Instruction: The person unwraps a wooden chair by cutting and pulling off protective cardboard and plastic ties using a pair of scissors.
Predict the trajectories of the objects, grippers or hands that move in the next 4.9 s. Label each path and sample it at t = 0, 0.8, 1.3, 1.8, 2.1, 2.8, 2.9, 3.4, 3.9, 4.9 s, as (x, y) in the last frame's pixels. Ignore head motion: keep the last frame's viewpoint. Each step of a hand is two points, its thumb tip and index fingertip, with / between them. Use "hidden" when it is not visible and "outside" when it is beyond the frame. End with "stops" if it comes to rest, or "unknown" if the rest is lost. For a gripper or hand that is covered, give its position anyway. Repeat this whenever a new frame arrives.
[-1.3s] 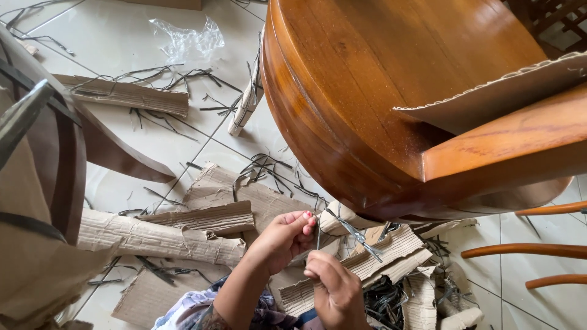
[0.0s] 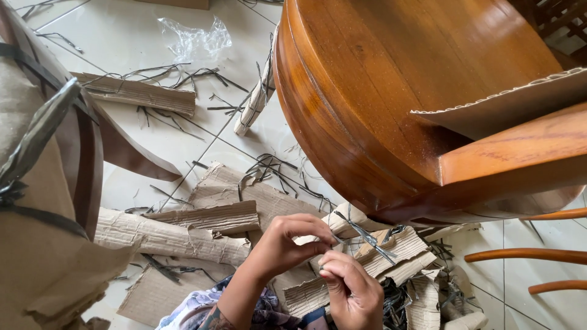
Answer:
short thin dark plastic tie strip: (330, 249) (327, 235) (332, 227) (326, 226) (328, 224) (325, 235) (326, 239) (329, 247) hidden hidden
left hand: (328, 254)/(332, 244) (325, 243)/(326, 224) (320, 239)/(320, 214) (321, 236)/(312, 205) (321, 239)/(308, 187) (314, 230)/(306, 189) (315, 228)/(306, 190) (320, 225)/(302, 211) outside/(329, 305) (295, 255)/(292, 244)
right hand: (321, 271)/(322, 270) (328, 245)/(334, 237) (332, 243)/(339, 238) (330, 240)/(333, 233) (328, 243)/(328, 236) (330, 257)/(334, 247) (331, 261)/(333, 254) (338, 273)/(339, 270) (392, 309)/(390, 301) (382, 267)/(376, 265)

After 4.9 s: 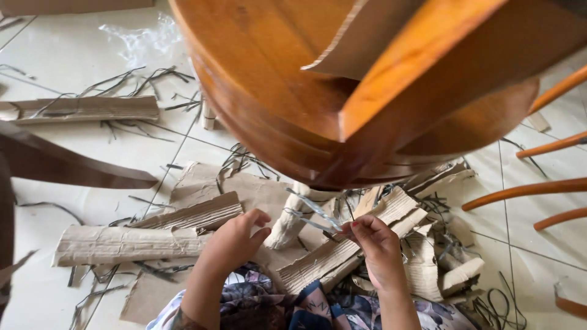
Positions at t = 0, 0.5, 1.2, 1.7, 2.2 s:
short thin dark plastic tie strip: hidden hidden (241, 197) (291, 247) (285, 250)
left hand: (267, 232)/(265, 222) (272, 214)/(272, 216) (248, 209)/(256, 210) (280, 247)/(281, 247) (285, 246)/(291, 247)
right hand: (353, 227)/(349, 226) (329, 221)/(331, 209) (316, 221)/(312, 217) (303, 261)/(301, 248) (287, 264)/(286, 253)

